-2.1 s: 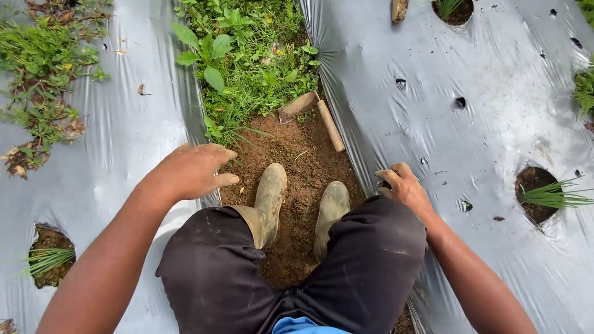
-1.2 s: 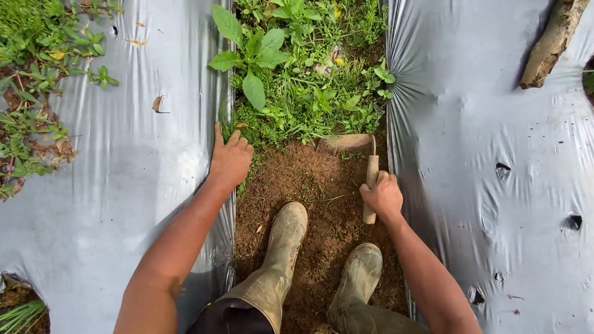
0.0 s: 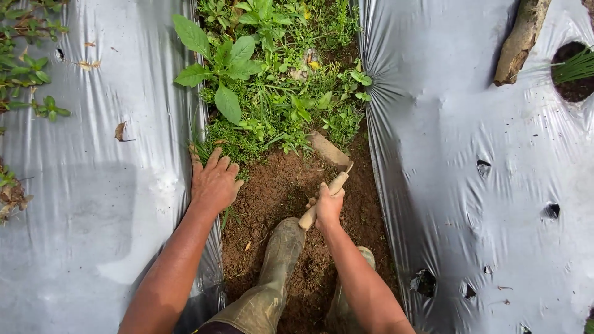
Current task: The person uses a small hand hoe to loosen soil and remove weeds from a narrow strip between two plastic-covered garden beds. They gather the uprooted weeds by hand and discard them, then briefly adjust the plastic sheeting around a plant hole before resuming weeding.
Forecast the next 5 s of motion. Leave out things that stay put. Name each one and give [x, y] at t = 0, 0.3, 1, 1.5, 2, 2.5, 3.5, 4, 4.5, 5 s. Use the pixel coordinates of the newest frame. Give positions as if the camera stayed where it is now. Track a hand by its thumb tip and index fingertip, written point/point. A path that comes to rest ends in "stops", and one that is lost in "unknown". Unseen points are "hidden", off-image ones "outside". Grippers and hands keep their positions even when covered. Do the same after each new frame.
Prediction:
small hand hoe with wooden handle: [336, 174] [329, 162] [325, 158] [324, 157] [325, 157] [319, 171] [317, 155] [310, 153] [313, 180] [308, 155]
bunch of green weeds and grass: [260, 139] [260, 139] [260, 139] [260, 139] [260, 139] [250, 164] [249, 161] [252, 165] [258, 184] [243, 175]
left hand: [243, 183]/[236, 171] [243, 183]/[236, 171] [242, 183]/[236, 171] [244, 184]/[237, 172] [244, 182]/[238, 168] [292, 185]/[311, 165] [260, 164]/[283, 141] [256, 170]/[261, 167] [273, 194]/[275, 190] [251, 186]/[255, 181]
right hand: [324, 185]/[328, 186] [314, 168]/[321, 171] [309, 163]/[318, 166] [309, 168]/[317, 169] [312, 168]/[317, 170] [305, 185]/[309, 187] [306, 171]/[311, 172] [298, 167]/[304, 168] [306, 199]/[310, 198] [300, 170]/[305, 172]

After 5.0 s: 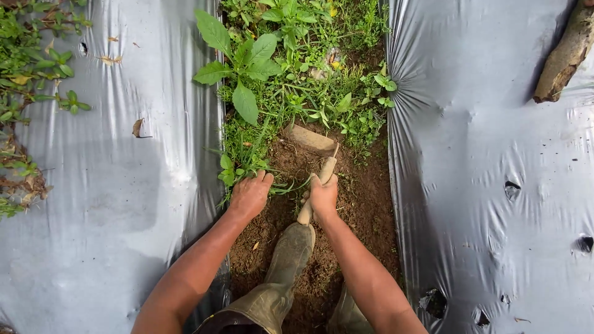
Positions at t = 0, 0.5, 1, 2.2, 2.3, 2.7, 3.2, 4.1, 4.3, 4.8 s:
small hand hoe with wooden handle: [324, 161] [328, 141] [312, 142] [319, 190] [329, 184] [345, 195] [376, 181] [403, 172] [404, 176] [379, 186]
bunch of green weeds and grass: [257, 173] [253, 168] [256, 165] [265, 197] [264, 199] [268, 202] [303, 199] [348, 208] [337, 216] [290, 201]
left hand: [263, 187]/[267, 183] [259, 188]/[266, 183] [258, 187]/[265, 184] [260, 217]/[262, 209] [259, 223]/[261, 217] [259, 231]/[259, 216] [307, 230]/[311, 205] [346, 240]/[366, 208] [329, 248]/[349, 227] [303, 210]/[305, 207]
right hand: [314, 176]/[320, 178] [312, 151]/[322, 153] [300, 155]/[307, 156] [318, 211]/[322, 210] [325, 201]/[329, 201] [340, 211]/[345, 212] [368, 197]/[375, 197] [388, 190]/[394, 188] [390, 194]/[396, 192] [368, 204]/[375, 201]

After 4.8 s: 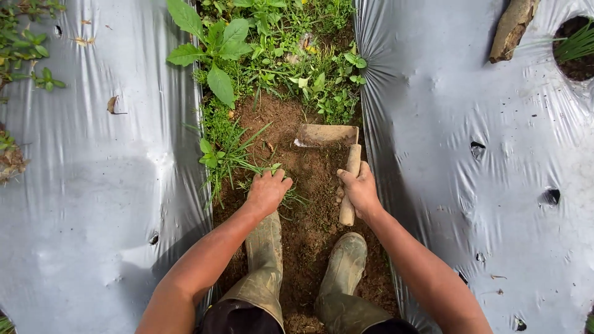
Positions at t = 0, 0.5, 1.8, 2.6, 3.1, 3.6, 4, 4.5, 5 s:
small hand hoe with wooden handle: [349, 152] [272, 151] [280, 163] [280, 160] [303, 158] [307, 161] [306, 161] [346, 150] [344, 156]
bunch of green weeds and grass: [271, 181] [231, 169] [233, 178] [234, 188] [256, 196] [253, 171] [252, 164] [313, 194] [310, 201]
left hand: [283, 188]/[285, 186] [228, 192]/[233, 180] [222, 204]/[231, 190] [229, 203]/[232, 195] [238, 226]/[258, 200] [234, 188]/[246, 168] [242, 182]/[241, 168] [285, 217]/[290, 188] [233, 166]/[238, 160]
right hand: [339, 170]/[346, 168] [262, 166]/[268, 166] [271, 181]/[277, 180] [270, 175]/[275, 171] [297, 178]/[304, 174] [300, 180]/[306, 178] [300, 180]/[306, 178] [338, 168]/[347, 168] [336, 175]/[343, 173]

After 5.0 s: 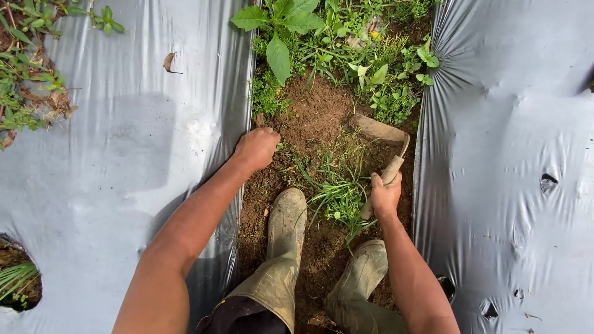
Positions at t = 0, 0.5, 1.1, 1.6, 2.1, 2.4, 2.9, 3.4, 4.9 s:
small hand hoe with wooden handle: [391, 158] [390, 159] [390, 160] [390, 160] [389, 161] [391, 160] [399, 139] stops
bunch of green weeds and grass: [341, 195] [341, 195] [341, 195] [341, 195] [343, 199] [314, 165] [320, 165] [306, 147] [289, 158]
left hand: [271, 146]/[276, 140] [286, 143]/[289, 133] [303, 164]/[312, 155] [350, 167]/[348, 138] [337, 198]/[346, 198] [300, 161]/[319, 149] [307, 173]/[322, 161] [318, 152]/[295, 129] [298, 159]/[281, 136]
right hand: [376, 176]/[384, 175] [373, 177]/[382, 175] [371, 178]/[380, 176] [370, 179]/[380, 178] [372, 179]/[381, 177] [373, 178]/[381, 177] [364, 177]/[392, 151] [323, 170]/[324, 149] [298, 144]/[291, 129]

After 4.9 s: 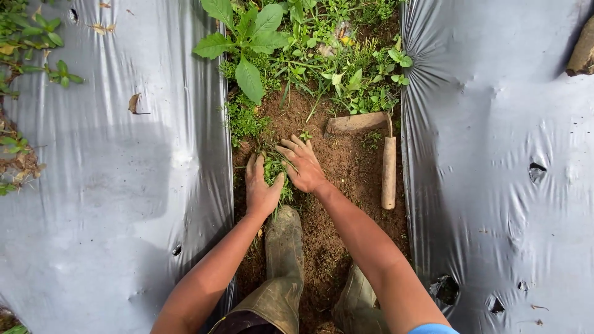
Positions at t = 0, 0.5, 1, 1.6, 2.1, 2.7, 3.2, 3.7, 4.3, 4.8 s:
bunch of green weeds and grass: [276, 174] [284, 174] [292, 179] [284, 177] [273, 161] [326, 178] [416, 136] outside outside outside
left hand: [284, 176]/[264, 156] [290, 180]/[263, 153] [300, 185]/[270, 155] [285, 178]/[269, 160] [272, 157]/[255, 140] [323, 182]/[316, 163] [451, 151]/[421, 110] outside outside outside
right hand: [281, 161]/[273, 147] [298, 127]/[306, 110] [327, 189]/[328, 163] [303, 226]/[287, 196] [280, 173]/[267, 132] [314, 174]/[316, 157] [433, 130]/[434, 124] outside outside outside

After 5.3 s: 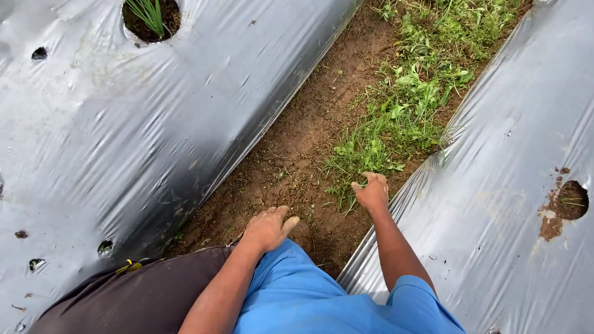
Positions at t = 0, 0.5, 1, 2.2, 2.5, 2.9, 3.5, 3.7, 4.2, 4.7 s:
left hand: [297, 217]/[287, 209] [280, 248]/[267, 226] outside outside outside outside outside outside outside outside
right hand: [353, 184]/[362, 175] [223, 205]/[222, 197] outside outside outside outside outside outside outside outside

